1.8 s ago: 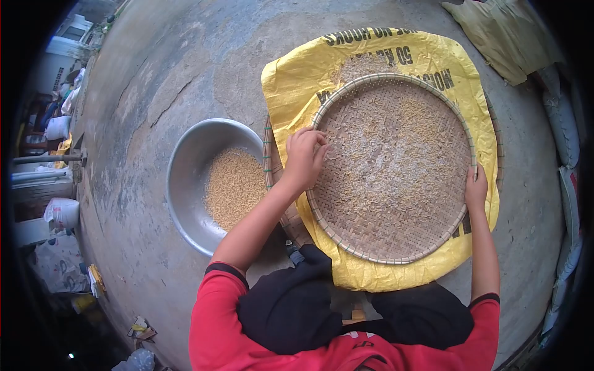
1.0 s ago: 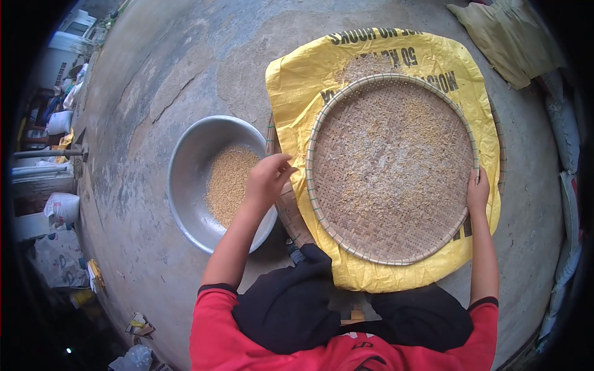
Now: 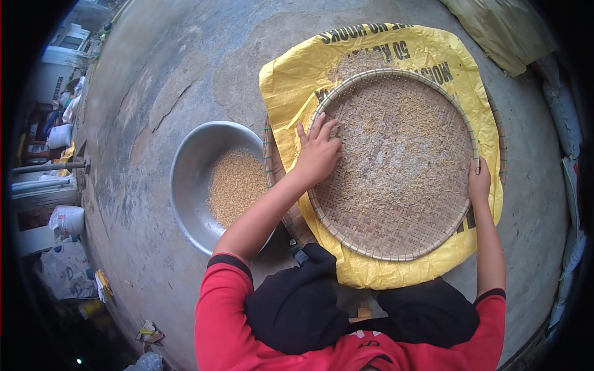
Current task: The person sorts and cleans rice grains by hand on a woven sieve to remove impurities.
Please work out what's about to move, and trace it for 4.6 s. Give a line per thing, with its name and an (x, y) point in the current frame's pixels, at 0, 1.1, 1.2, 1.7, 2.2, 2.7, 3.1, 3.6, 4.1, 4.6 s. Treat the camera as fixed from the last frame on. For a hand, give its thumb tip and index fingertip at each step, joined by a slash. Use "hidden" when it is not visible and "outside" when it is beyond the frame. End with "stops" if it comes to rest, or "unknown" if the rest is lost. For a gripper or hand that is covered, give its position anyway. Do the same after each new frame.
left hand: (339, 154)/(337, 151) (340, 161)/(339, 158) (341, 162)/(339, 159) (341, 158)/(340, 152) (340, 158)/(340, 154) (340, 157)/(342, 153) (344, 159)/(342, 155) (341, 166)/(339, 162) (338, 167)/(339, 158) (331, 166)/(330, 158)

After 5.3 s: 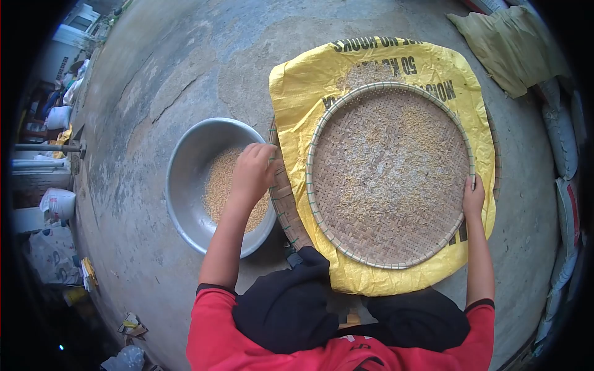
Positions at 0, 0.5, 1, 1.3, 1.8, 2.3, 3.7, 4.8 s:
left hand: (277, 163)/(274, 149) (338, 178)/(337, 173) (338, 176)/(337, 172) (340, 175)/(337, 171) (342, 180)/(340, 176) (261, 169)/(258, 160) (261, 180)/(265, 167) (317, 188)/(311, 186)

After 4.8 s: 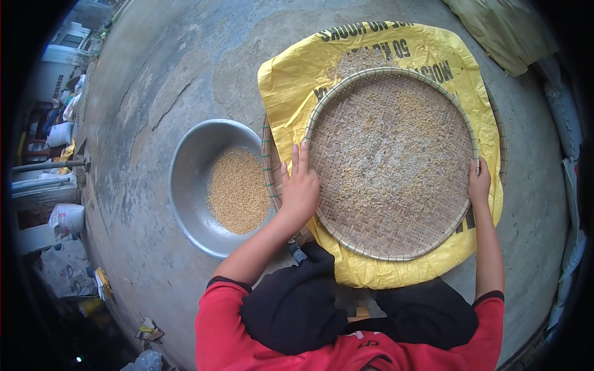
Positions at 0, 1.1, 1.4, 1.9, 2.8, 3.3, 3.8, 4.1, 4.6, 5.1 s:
left hand: (314, 182)/(308, 180) (238, 187)/(232, 181) (306, 168)/(305, 159) (339, 184)/(337, 177) (341, 177)/(339, 174) (301, 174)/(299, 170) (322, 198)/(327, 195) (323, 196)/(326, 191) (275, 185)/(276, 181) (327, 199)/(328, 190)

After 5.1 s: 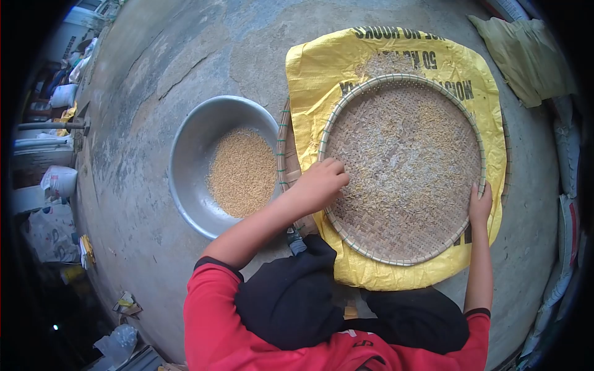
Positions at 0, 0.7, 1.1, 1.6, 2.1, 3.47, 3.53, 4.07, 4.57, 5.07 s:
pinch of rice grains: hidden hidden hidden hidden hidden hidden hidden (357, 178) (271, 167) hidden
left hand: (341, 194)/(343, 186) (344, 200)/(351, 191) (348, 203)/(349, 191) (349, 196)/(347, 190) (340, 193)/(345, 185) (359, 189)/(358, 178) (360, 186)/(358, 177) (358, 167)/(359, 171) (268, 163)/(272, 162) (335, 164)/(333, 155)

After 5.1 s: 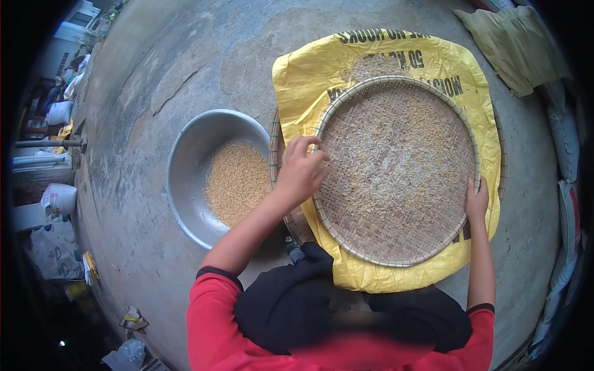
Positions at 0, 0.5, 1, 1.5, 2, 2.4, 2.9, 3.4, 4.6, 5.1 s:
pinch of rice grains: hidden hidden hidden (353, 180) (352, 181) (252, 165) hidden hidden hidden hidden
left hand: (326, 171)/(323, 163) (348, 173)/(349, 170) (339, 172)/(340, 167) (351, 178)/(351, 173) (348, 182)/(358, 173) (260, 167)/(255, 178) (347, 172)/(350, 165) (357, 176)/(357, 171) (343, 197)/(343, 191) (301, 187)/(299, 180)

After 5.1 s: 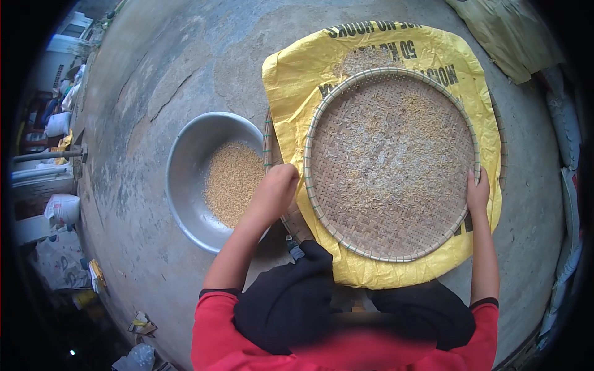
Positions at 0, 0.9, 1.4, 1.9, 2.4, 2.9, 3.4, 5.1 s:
left hand: (295, 186)/(293, 178) (342, 185)/(345, 182) (336, 181)/(337, 176) (340, 182)/(340, 177) (335, 180)/(339, 175) (335, 180)/(339, 175) (243, 182)/(240, 180) (342, 180)/(342, 176)

